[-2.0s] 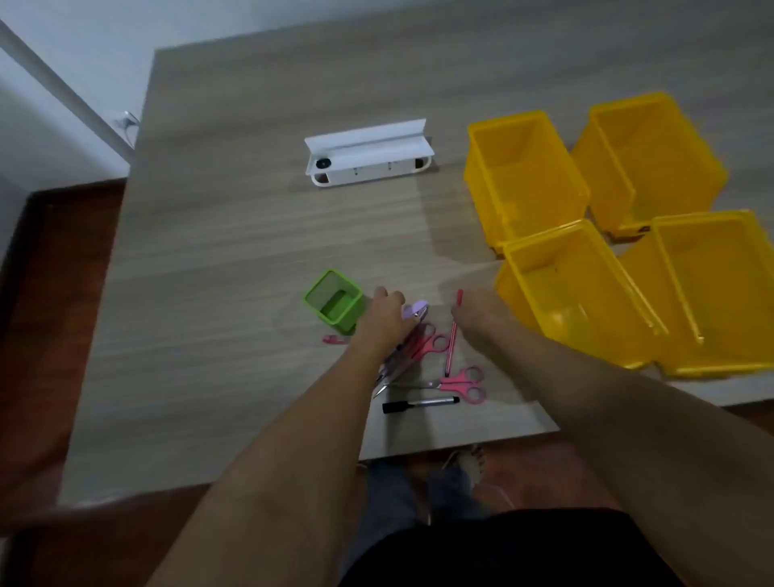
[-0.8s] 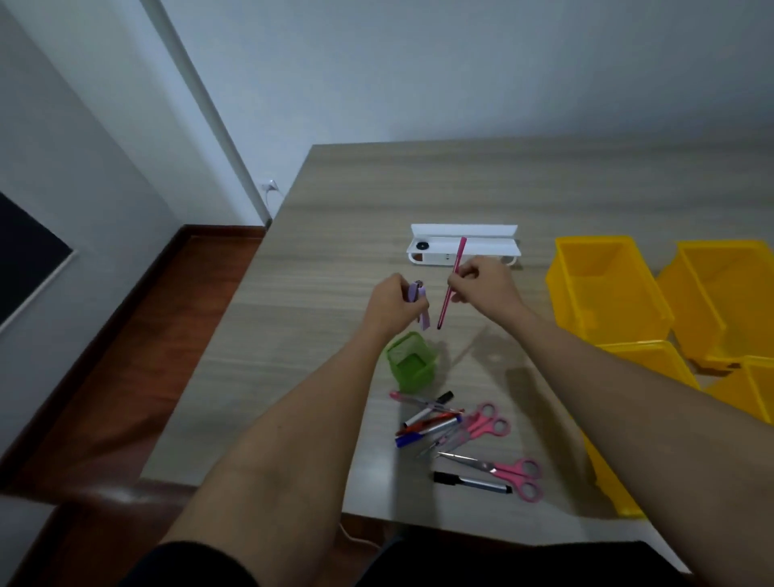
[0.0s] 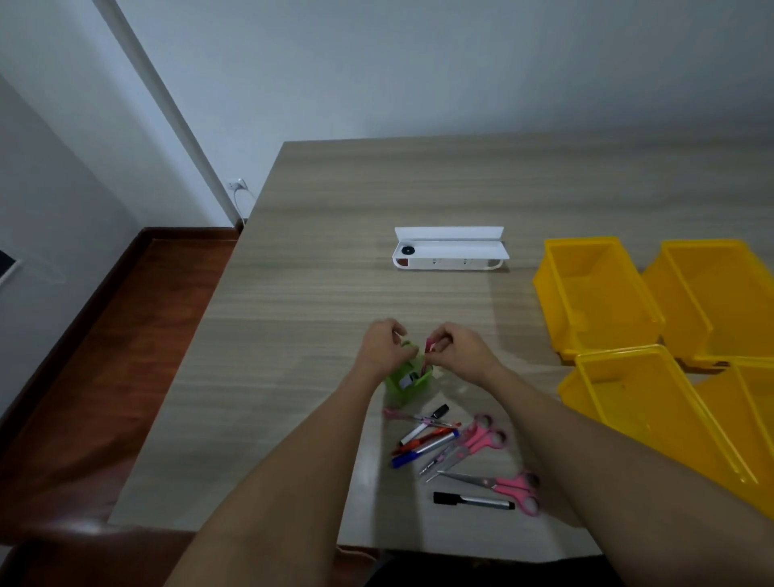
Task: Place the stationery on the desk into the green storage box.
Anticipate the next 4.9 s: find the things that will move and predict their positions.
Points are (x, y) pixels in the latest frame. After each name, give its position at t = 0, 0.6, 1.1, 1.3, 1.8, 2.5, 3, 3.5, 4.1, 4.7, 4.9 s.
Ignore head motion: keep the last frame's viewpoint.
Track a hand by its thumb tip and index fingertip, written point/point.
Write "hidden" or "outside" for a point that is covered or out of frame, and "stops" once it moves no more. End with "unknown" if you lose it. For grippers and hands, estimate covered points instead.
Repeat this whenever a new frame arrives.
thin pink striped pen: (427, 349) (409, 347) stops
white marker with black cap: (424, 425) (424, 425) (425, 424) (425, 426) (440, 415) (406, 314) (412, 353) (412, 357) stops
clear pen with pink cap: (417, 419) (417, 419) (418, 419) (415, 418) (463, 401) (434, 337) (420, 352) stops
red pen: (427, 438) (427, 438) (427, 438) (427, 438) (427, 438) (427, 438) (427, 438) (427, 438) (443, 422) (430, 423) (424, 424)
marker with blue cap: (424, 449) (424, 449) (424, 449) (424, 449) (424, 449) (424, 449) (424, 449) (424, 449) (446, 438) (441, 445) (440, 450)
left hand: (415, 348)/(403, 337) (440, 372)/(437, 378) (408, 443)/(402, 439) (410, 444)/(403, 442) (429, 418)/(424, 413) (406, 288)/(407, 279) (419, 334)/(415, 322) (446, 331)/(451, 323) (436, 425)/(430, 423) (409, 435)/(412, 417) (409, 434)/(406, 424)
right hand: (431, 359)/(431, 347) (472, 387)/(470, 381) (447, 429)/(445, 426) (446, 430)/(444, 424) (470, 399)/(473, 399) (439, 307)/(445, 311) (414, 334)/(425, 336) (453, 354)/(461, 355) (461, 434)/(455, 427) (451, 446)/(449, 435) (453, 451)/(452, 436)

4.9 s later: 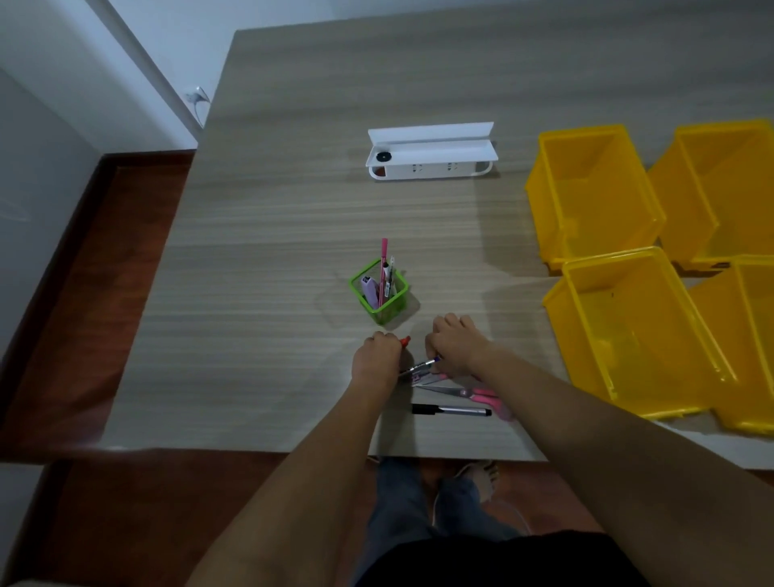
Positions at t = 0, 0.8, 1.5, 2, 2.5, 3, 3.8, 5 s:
red pen: (404, 343) (420, 266) (393, 262) (394, 272) (394, 281) stops
marker with blue cap: (421, 366) (437, 268) (403, 267) (402, 274) (402, 281) stops
pink and clear gel pen: (421, 375) (421, 375) (421, 375) (421, 375) (452, 360) (428, 356) (444, 355) (371, 284)
pink-handled scissors: (433, 378) (433, 378) (433, 378) (433, 378) (433, 378) (481, 358) (488, 357) (384, 263)
left hand: (387, 352)/(384, 343) (424, 264)/(417, 262) (395, 264)/(388, 263) (421, 251)/(415, 246) (448, 354)/(441, 351) (447, 354)/(441, 351) (439, 357)/(437, 348) (377, 273)/(372, 269)
right hand: (432, 367)/(431, 352) (454, 250)/(454, 249) (402, 254)/(411, 249) (431, 269)/(440, 264) (490, 375)/(504, 378) (488, 360)/(498, 360) (505, 349)/(510, 352) (400, 241)/(401, 248)

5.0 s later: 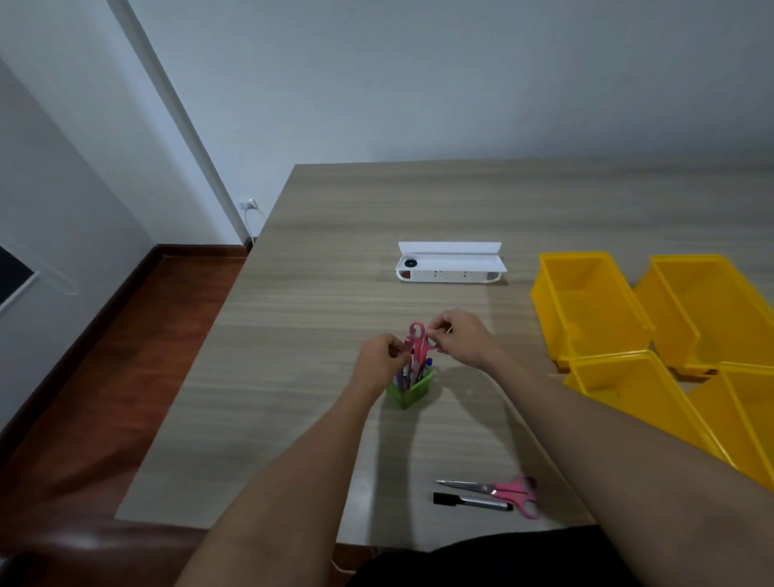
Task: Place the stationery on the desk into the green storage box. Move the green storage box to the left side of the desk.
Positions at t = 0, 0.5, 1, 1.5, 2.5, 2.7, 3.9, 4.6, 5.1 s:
green mesh pen holder: (411, 387) (411, 387) (411, 387) (411, 387) (411, 387) (411, 387) (410, 385) (347, 341) (272, 301)
pink-handled scissors: (417, 349) (334, 301) (256, 257) stops
pink-handled scissors: (499, 491) (499, 491) (499, 491) (501, 485) (439, 339) (433, 347) (243, 259) stops
black and silver marker: (473, 502) (473, 502) (473, 502) (486, 494) (398, 341) (402, 350) (362, 332) stops
left hand: (407, 358)/(403, 354) (450, 333)/(443, 329) (494, 500)/(485, 486) (470, 489)/(474, 481) (399, 343)/(398, 342) (405, 354)/(400, 357) (405, 401)/(404, 380) (347, 355)/(345, 341) (266, 311)/(267, 305)
right hand: (430, 331)/(430, 338) (484, 342)/(483, 347) (530, 459)/(529, 455) (526, 476)/(527, 470) (448, 313)/(443, 312) (429, 323)/(425, 324) (422, 412)/(419, 391) (352, 360)/(353, 339) (272, 314)/(279, 299)

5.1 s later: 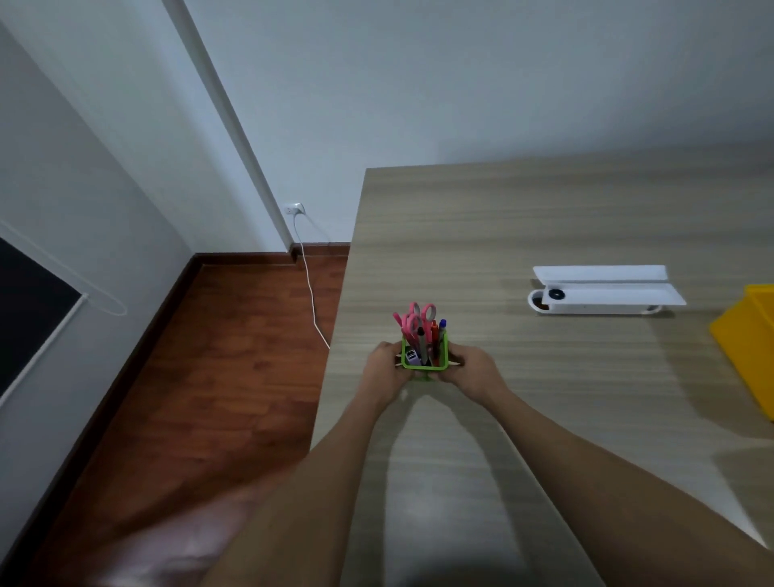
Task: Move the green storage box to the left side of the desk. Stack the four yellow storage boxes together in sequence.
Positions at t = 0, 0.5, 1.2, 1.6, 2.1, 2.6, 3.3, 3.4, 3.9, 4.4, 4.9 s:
green mesh pen holder: (424, 358) (383, 325) stops
yellow storage bin: outside outside outside outside outside outside outside outside (713, 374) (699, 345) (753, 392)
left hand: (418, 371)/(414, 362) (376, 335)/(375, 321) (398, 368)/(357, 339) (492, 405)/(459, 368) outside/(713, 419) outside outside/(765, 483) (741, 469)/(722, 455) (628, 351)/(628, 345) (610, 336)/(608, 334) (711, 314)/(672, 285)
right hand: (429, 377)/(428, 354) (386, 335)/(388, 317) (429, 358)/(437, 336) (520, 404)/(533, 375) outside outside outside outside (720, 370)/(711, 375) (706, 341)/(694, 343) (773, 308)/(771, 284)

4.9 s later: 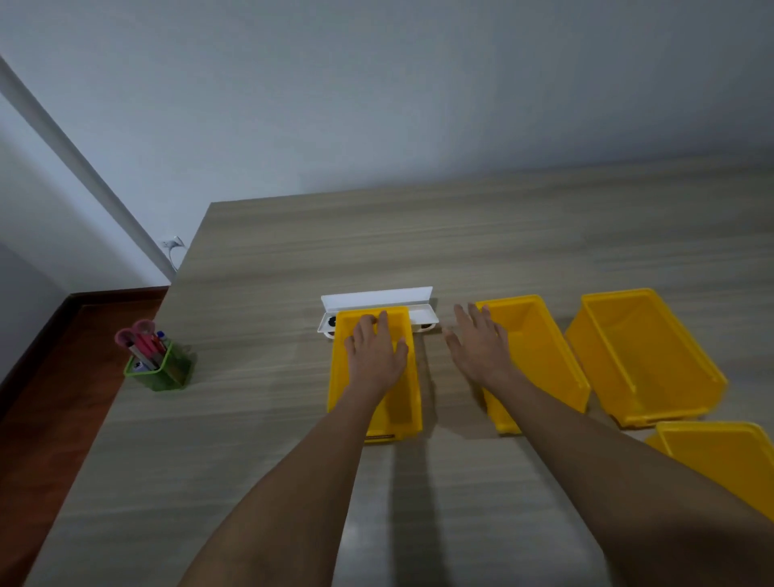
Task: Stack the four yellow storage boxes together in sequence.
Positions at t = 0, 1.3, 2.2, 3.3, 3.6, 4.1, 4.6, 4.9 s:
yellow storage bin: (535, 355) (443, 321) (376, 340) (374, 342) (377, 344) (371, 347) (383, 380) (383, 380)
left hand: (401, 337)/(380, 312) (393, 274)/(383, 261) (324, 300)/(321, 286) (328, 304)/(323, 287) (326, 306)/(322, 289) (334, 293)/(322, 287) (514, 317)/(486, 286) (666, 416)/(620, 381)
right hand: (447, 328)/(459, 305) (480, 269)/(482, 288) (405, 289)/(400, 301) (408, 292)/(406, 313) (409, 293)/(404, 308) (411, 289)/(427, 294) (575, 335)/(591, 304) (736, 412)/(759, 382)

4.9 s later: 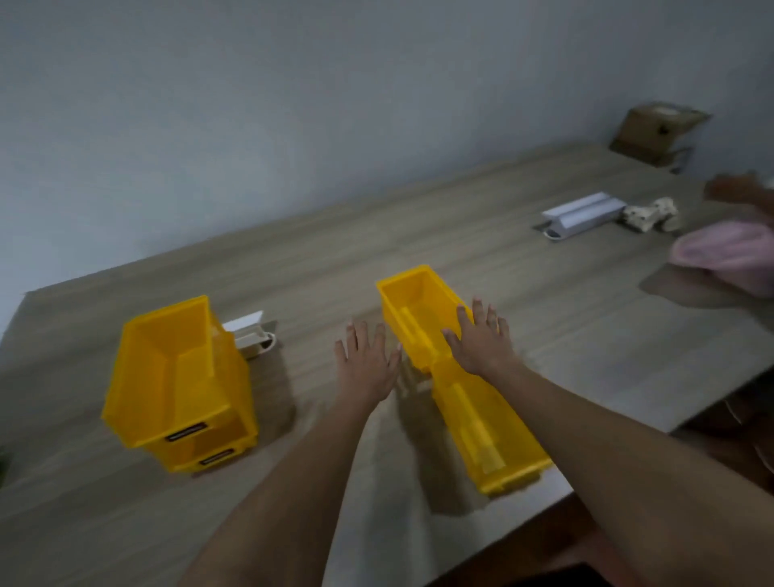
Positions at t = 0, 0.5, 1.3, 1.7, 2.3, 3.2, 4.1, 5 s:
yellow storage bin: (487, 430) (490, 426) (291, 329) (168, 308) (152, 327) (154, 329) (134, 338) (134, 338)
left hand: (398, 347)/(379, 334) (463, 405)/(438, 383) (224, 297)/(236, 296) (78, 273)/(107, 280) (64, 296)/(86, 295) (67, 303)/(81, 305) (282, 242)/(262, 227) (382, 292)/(384, 304)
right hand: (446, 329)/(463, 305) (518, 388)/(528, 386) (311, 269)/(323, 281) (185, 240)/(199, 265) (166, 261)/(183, 282) (165, 267)/(176, 286) (330, 236)/(339, 210) (442, 287)/(446, 299)

